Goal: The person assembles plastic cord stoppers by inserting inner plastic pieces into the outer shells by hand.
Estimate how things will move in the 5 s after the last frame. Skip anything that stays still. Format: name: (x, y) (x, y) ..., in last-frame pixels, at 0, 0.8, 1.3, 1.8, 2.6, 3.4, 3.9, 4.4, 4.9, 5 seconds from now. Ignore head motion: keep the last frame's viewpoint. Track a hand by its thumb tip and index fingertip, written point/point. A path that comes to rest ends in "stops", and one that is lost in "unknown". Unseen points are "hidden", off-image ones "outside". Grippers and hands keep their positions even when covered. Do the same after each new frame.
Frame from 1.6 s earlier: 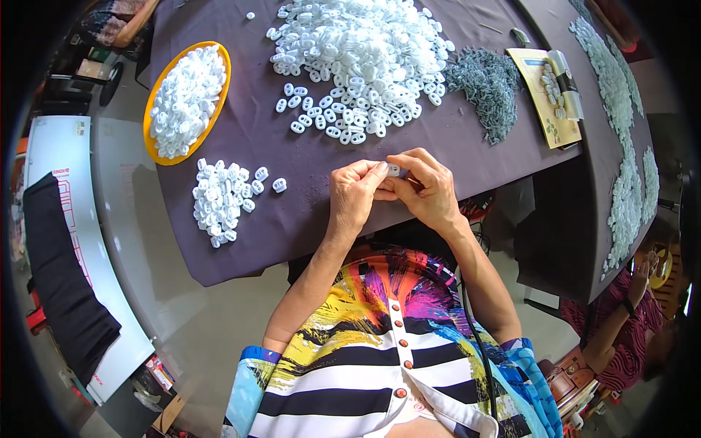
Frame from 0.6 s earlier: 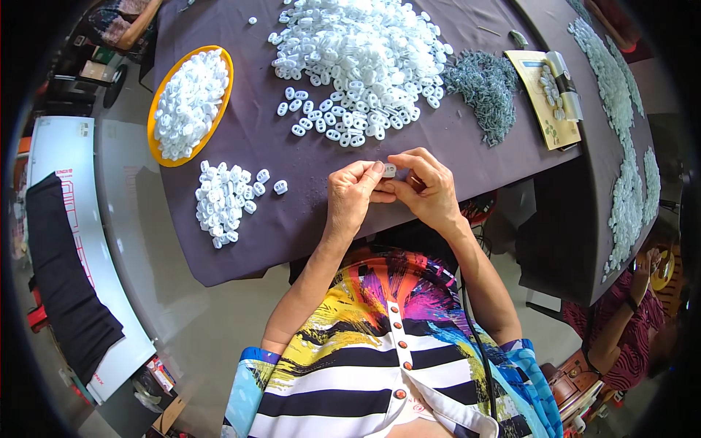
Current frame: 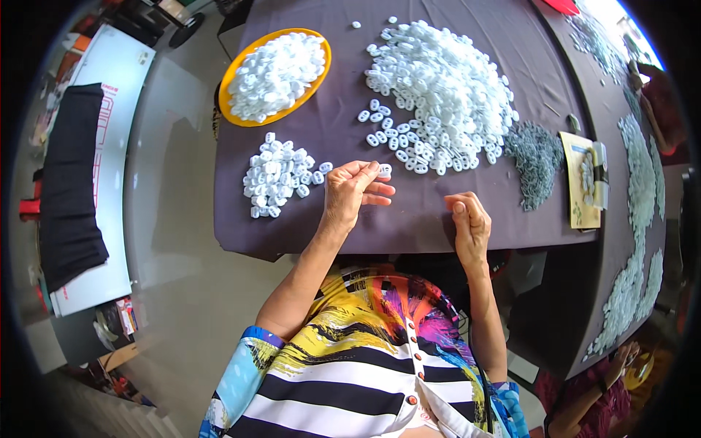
white plastic cord stopper: (384, 170) (392, 207) (396, 205) (393, 203) (391, 212) (393, 209) (366, 196) (359, 196) (344, 192) (334, 191)
left hand: (375, 162)/(383, 169) (385, 198)/(392, 206) (387, 197)/(395, 202) (386, 193)/(393, 200) (383, 206)/(392, 211) (386, 205)/(394, 209) (356, 193)/(366, 194) (350, 193)/(360, 194) (336, 189)/(344, 191) (328, 188)/(334, 192)
right hand: (458, 200)/(449, 201) (393, 216)/(393, 197) (398, 213)/(396, 197) (398, 216)/(403, 193) (394, 220)/(394, 202) (396, 219)/(397, 202) stops

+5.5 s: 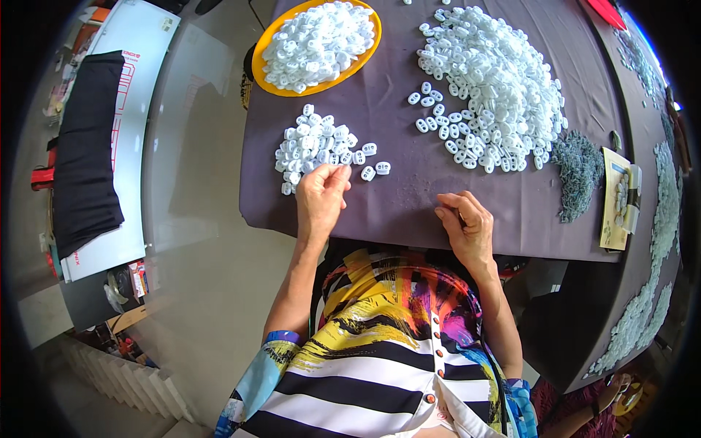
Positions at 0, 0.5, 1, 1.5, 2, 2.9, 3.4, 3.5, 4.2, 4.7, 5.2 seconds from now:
white oval stopper shell: hidden hidden hidden hidden hidden hidden (421, 108) (422, 108) (449, 152) (469, 192) (463, 191)
left hand: (348, 167)/(349, 176) (388, 177)/(388, 165) (380, 163)/(381, 153) (407, 89)/(401, 78) (443, 127)/(445, 123) (425, 94)/(426, 89) (412, 105)/(415, 96) (416, 106)/(420, 97) (445, 168)/(446, 162) (470, 189)/(472, 188) (462, 191)/(463, 191)
right hand: (443, 209)/(443, 199) (443, 208)/(443, 199) (472, 207)/(470, 198) (524, 216)/(521, 206) (551, 189)/(554, 183) (548, 186)/(550, 185) (550, 186)/(552, 183) (549, 186)/(551, 183) (527, 193)/(527, 188) (477, 195)/(478, 194) (475, 198)/(475, 195)

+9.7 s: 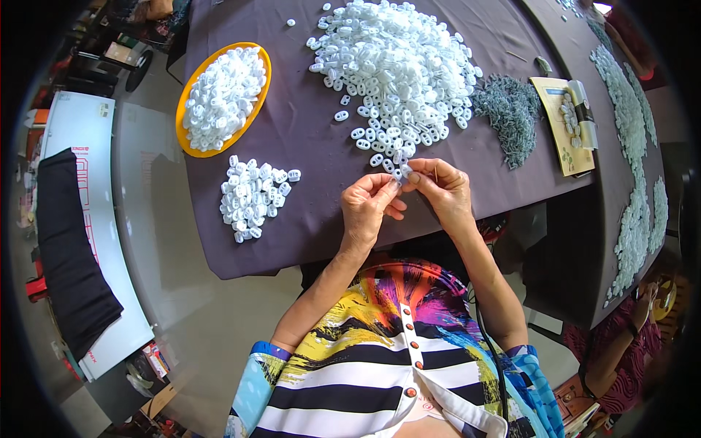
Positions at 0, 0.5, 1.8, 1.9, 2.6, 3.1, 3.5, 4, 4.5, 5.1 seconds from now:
right hand: (412, 175)/(409, 164) (410, 177)/(405, 168) (402, 194)/(396, 171) (401, 197)/(395, 172) (402, 197)/(397, 175) (402, 195)/(398, 175) (400, 198)/(396, 173) (401, 196)/(398, 175) stops

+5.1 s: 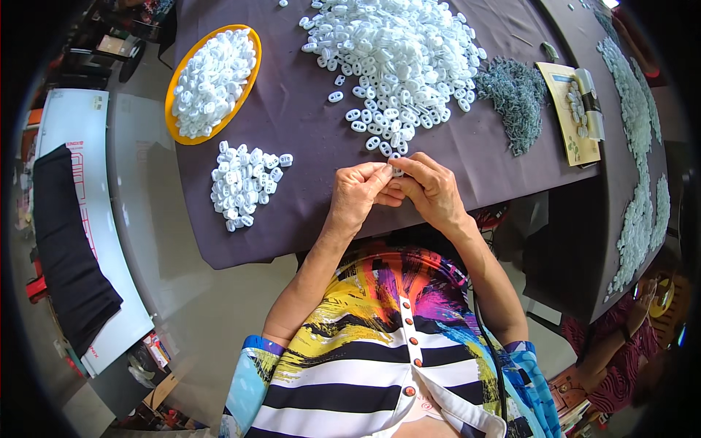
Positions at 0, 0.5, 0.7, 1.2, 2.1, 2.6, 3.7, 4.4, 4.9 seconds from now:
white oval stopper shell: (396, 171) (397, 171) (398, 171) (398, 173) (397, 172) (397, 172) (308, 169) (290, 171) (290, 171)
left hand: (388, 165)/(400, 171) (388, 165)/(399, 171) (390, 165)/(401, 171) (390, 167)/(402, 168) (389, 168)/(400, 171) (388, 164)/(398, 169) (300, 162)/(308, 170) (333, 168)/(329, 178) (369, 168)/(362, 175)
right hand: (399, 182)/(396, 163) (398, 183)/(396, 163) (398, 183)/(396, 164) (400, 183)/(398, 163) (399, 181)/(398, 164) (402, 183)/(402, 159) (418, 170)/(410, 166) (516, 153)/(518, 147) (508, 143)/(514, 143)

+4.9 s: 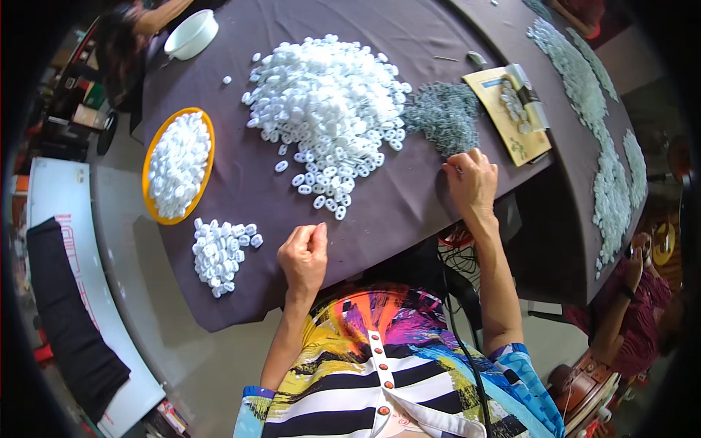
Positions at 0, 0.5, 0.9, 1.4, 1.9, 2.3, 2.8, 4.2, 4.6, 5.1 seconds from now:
white oval stopper shell: (283, 150) (283, 150) (283, 150) (280, 149) hidden hidden hidden (382, 198) stops
left hand: (321, 225)/(317, 232) (325, 225)/(320, 234) (316, 215)/(312, 221) (280, 151)/(276, 147) (309, 170)/(308, 170) (382, 195)/(384, 186) (378, 191)/(376, 193) (380, 196)/(380, 189) stops
right hand: (447, 165)/(453, 163) (430, 167)/(430, 164) (420, 169)/(417, 164) (426, 163)/(423, 159) (412, 174)/(411, 168) (389, 190)/(389, 196) (389, 187)/(391, 189) (397, 194)/(395, 194) (393, 199)/(393, 196) (393, 202)/(395, 199)

